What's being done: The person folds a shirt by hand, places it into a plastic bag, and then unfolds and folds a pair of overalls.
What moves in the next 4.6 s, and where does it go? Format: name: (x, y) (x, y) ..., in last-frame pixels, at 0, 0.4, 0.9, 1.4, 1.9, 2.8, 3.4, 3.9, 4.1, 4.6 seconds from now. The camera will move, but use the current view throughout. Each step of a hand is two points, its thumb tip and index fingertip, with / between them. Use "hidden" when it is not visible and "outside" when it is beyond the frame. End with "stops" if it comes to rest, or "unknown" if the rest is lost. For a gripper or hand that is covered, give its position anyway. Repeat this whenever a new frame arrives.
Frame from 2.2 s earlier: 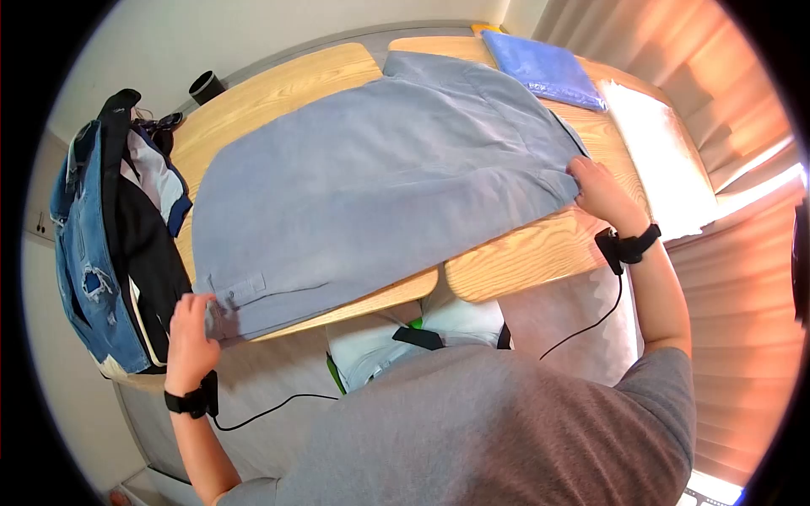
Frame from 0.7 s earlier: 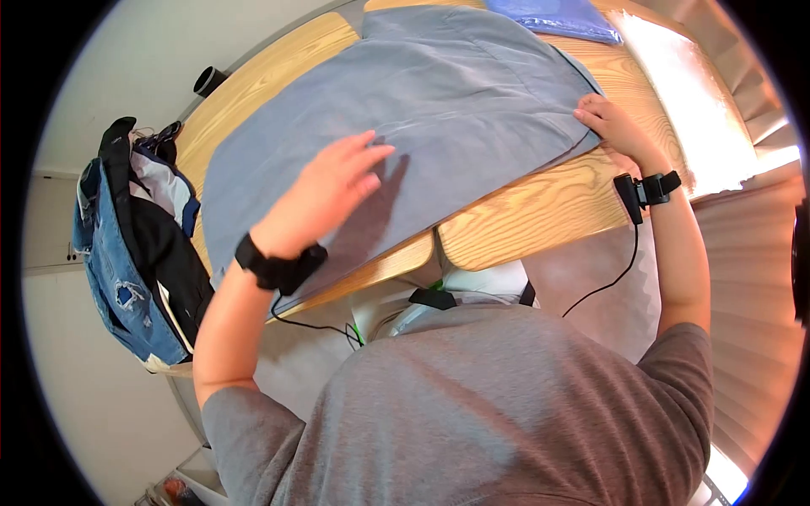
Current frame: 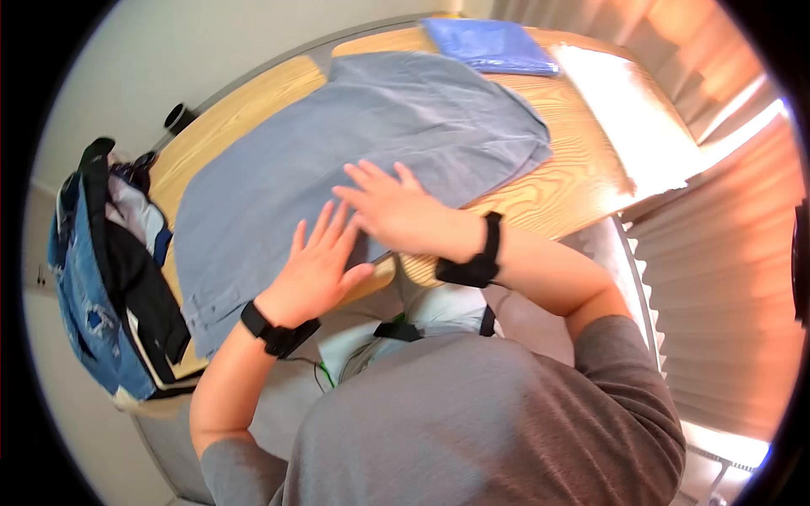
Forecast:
gray-blue button-up shirt: (354, 158) (354, 158) (354, 158) (311, 190) (311, 184) (321, 199) (326, 197) (362, 185) stops
left hand: (367, 267)/(365, 214) (242, 317)/(220, 275) (105, 267)/(99, 239) (193, 191)/(191, 170) (200, 192)/(200, 176) (185, 243)/(198, 221) (223, 178)/(241, 154) (327, 97)/(345, 89) (326, 79)/(331, 73) (315, 59)/(317, 57)
right hand: (359, 218)/(342, 186) (484, 169)/(475, 139) (471, 40)/(468, 41) (331, 68)/(343, 56) (358, 19)/(368, 13) (356, 72)/(378, 56) (401, 129)/(375, 113) (460, 54)/(427, 44) (470, 74)/(452, 63) (472, 88)/(464, 81)

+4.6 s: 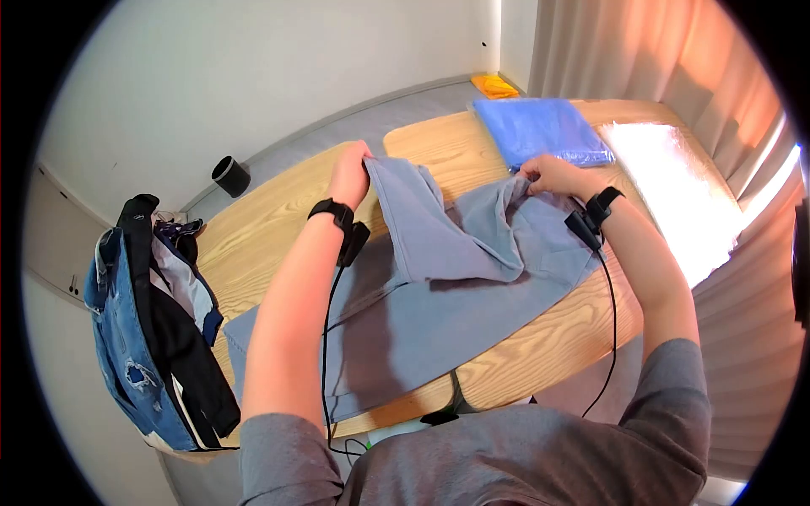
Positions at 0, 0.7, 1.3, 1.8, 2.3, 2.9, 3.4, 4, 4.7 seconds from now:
gray-blue button-up shirt: (424, 291) (430, 287) (431, 274) (412, 312) (394, 374) (453, 346) (458, 362) (482, 382) (466, 371)
left hand: (367, 158)/(369, 156) (391, 174)/(373, 180) (215, 181)/(231, 160) (301, 417)/(282, 397) (225, 444)/(229, 442) (297, 415)/(286, 377) (263, 451)/(259, 451) outside (208, 426)/(206, 424)
right hand: (530, 193)/(522, 184) (530, 193)/(522, 185) (532, 194)/(521, 186) (537, 199)/(525, 194) (572, 245)/(556, 231) (559, 225)/(544, 213) (563, 231)/(554, 230) (568, 230)/(558, 218) (563, 228)/(555, 230)

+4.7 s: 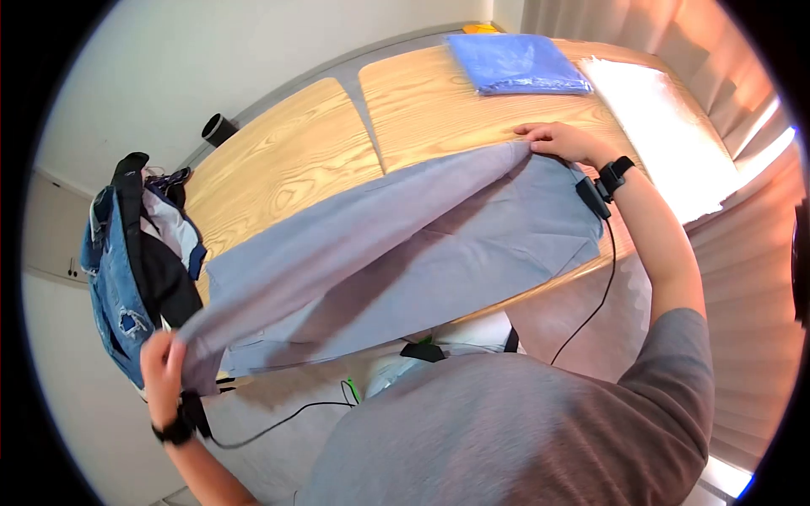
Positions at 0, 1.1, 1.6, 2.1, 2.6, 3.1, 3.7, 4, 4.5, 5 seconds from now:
gray-blue button-up shirt: (405, 253) (354, 270) (355, 271) (366, 266) (373, 265) (373, 265) (373, 265) (373, 265) (373, 265) (369, 289)
left hand: (178, 343)/(177, 342) (194, 274)/(187, 257) (202, 279)/(193, 263) (238, 287)/(232, 261) (250, 294)/(234, 262) (253, 296)/(234, 261) (269, 296)/(246, 262) (194, 293)/(193, 276) (245, 375)/(269, 367) (245, 365)/(260, 354)
right hand: (534, 145)/(526, 147) (524, 146)/(535, 151) (524, 145)/(534, 149) (524, 146)/(539, 148) (357, 215)/(350, 192) (402, 207)/(417, 165) (479, 165)/(490, 128) (343, 279)/(331, 235) (396, 299)/(375, 265) (346, 329)/(327, 292)

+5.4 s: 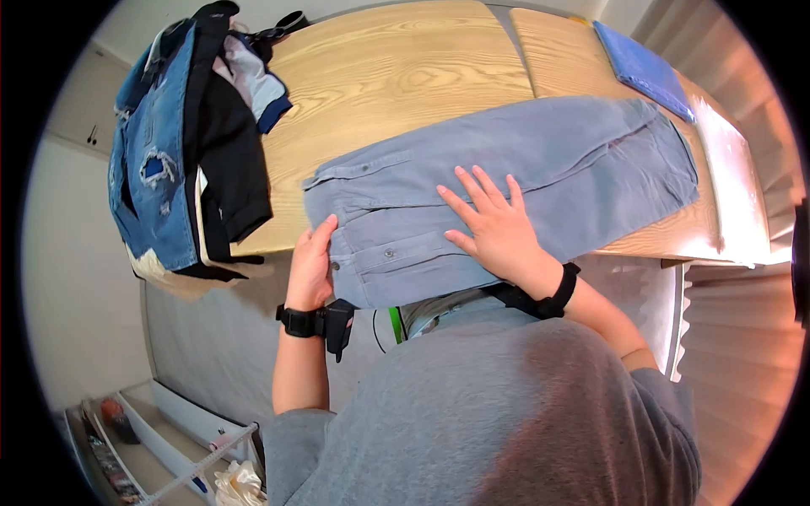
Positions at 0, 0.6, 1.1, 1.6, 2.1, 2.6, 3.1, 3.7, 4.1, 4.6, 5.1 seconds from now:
gray-blue button-up shirt: (513, 183) (569, 167) (568, 180) (560, 168) (556, 167) (570, 167) (581, 164) (588, 152) (593, 157) (599, 163) (581, 162)
left hand: (333, 215)/(345, 213) (472, 98)/(480, 106) (572, 121)/(541, 145) (491, 167)/(502, 132) unknown
right hand: (450, 229)/(444, 186) (490, 228)/(483, 182) (612, 137)/(582, 147) (583, 157)/(577, 154) (575, 138)/(577, 151) (591, 143)/(581, 143) (589, 142)/(597, 145) (605, 130)/(609, 133) (612, 134)/(607, 137) (606, 187)/(606, 147) (541, 225)/(537, 181)

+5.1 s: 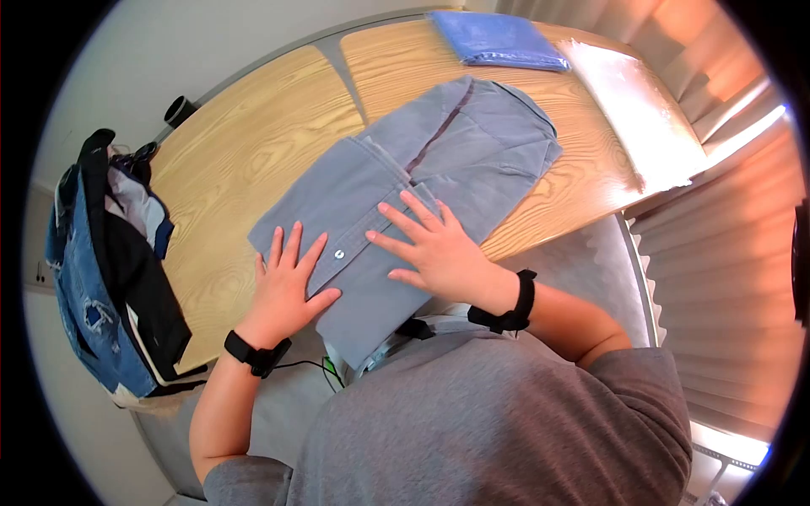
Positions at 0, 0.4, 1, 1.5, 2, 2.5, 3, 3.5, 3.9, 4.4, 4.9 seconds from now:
gray-blue button-up shirt: (411, 192) (369, 217) (356, 226) (353, 225) (348, 227) (345, 229) (338, 239) (339, 243) (337, 253) (337, 237) (333, 225)
left hand: (332, 294)/(320, 235) (289, 317)/(257, 268) (289, 317)/(254, 269) (293, 319)/(268, 273) (301, 318)/(280, 274) (251, 316)/(237, 292) (234, 308)/(258, 289) (250, 302)/(250, 294) (320, 353)/(259, 333) (259, 344)/(238, 319) (271, 331)/(240, 312)
right hand: (396, 271)/(372, 233) (351, 300)/(327, 263) (328, 214)/(343, 216) (336, 194)/(337, 205) (342, 186)/(349, 199) (340, 189)/(345, 200) (340, 185)/(344, 197) (340, 187)/(342, 198) (338, 186)/(341, 199) (340, 175)/(338, 186) (345, 176)/(365, 188)

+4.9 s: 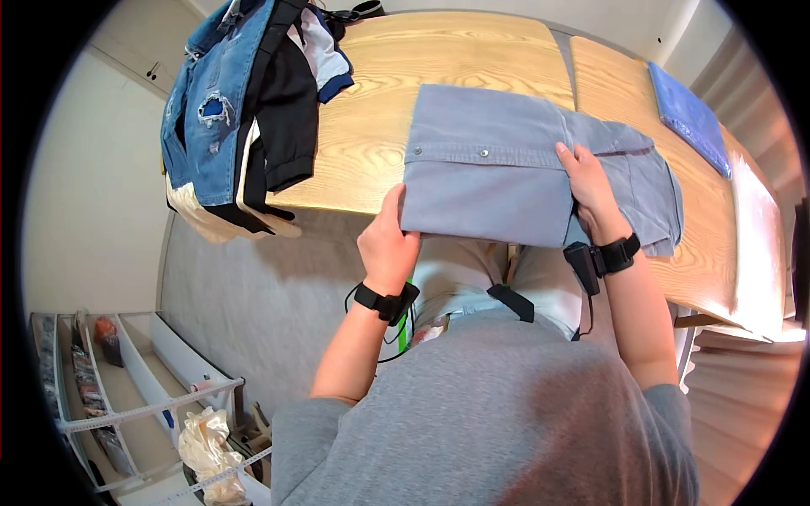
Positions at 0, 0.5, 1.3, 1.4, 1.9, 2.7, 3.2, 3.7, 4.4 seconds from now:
gray-blue button-up shirt: (538, 167) (537, 167) (560, 156) (575, 147) (652, 180) (539, 158) (544, 164) (532, 162) (521, 164)
left hand: (412, 216)/(398, 181) (431, 179)/(436, 139) (458, 120)/(465, 123) (513, 98)/(514, 103) (641, 197)/(645, 169) (392, 119)/(424, 116) (422, 165)/(416, 142) (414, 157)/(412, 140) (395, 206)/(413, 191)
right hand: (557, 140)/(563, 161) (558, 145)/(562, 161) (539, 199)/(550, 160) (549, 194)/(560, 157) (627, 187)/(602, 169) (514, 179)/(545, 141) (554, 137)/(556, 141) (527, 122)/(518, 127) (507, 84)/(502, 98)

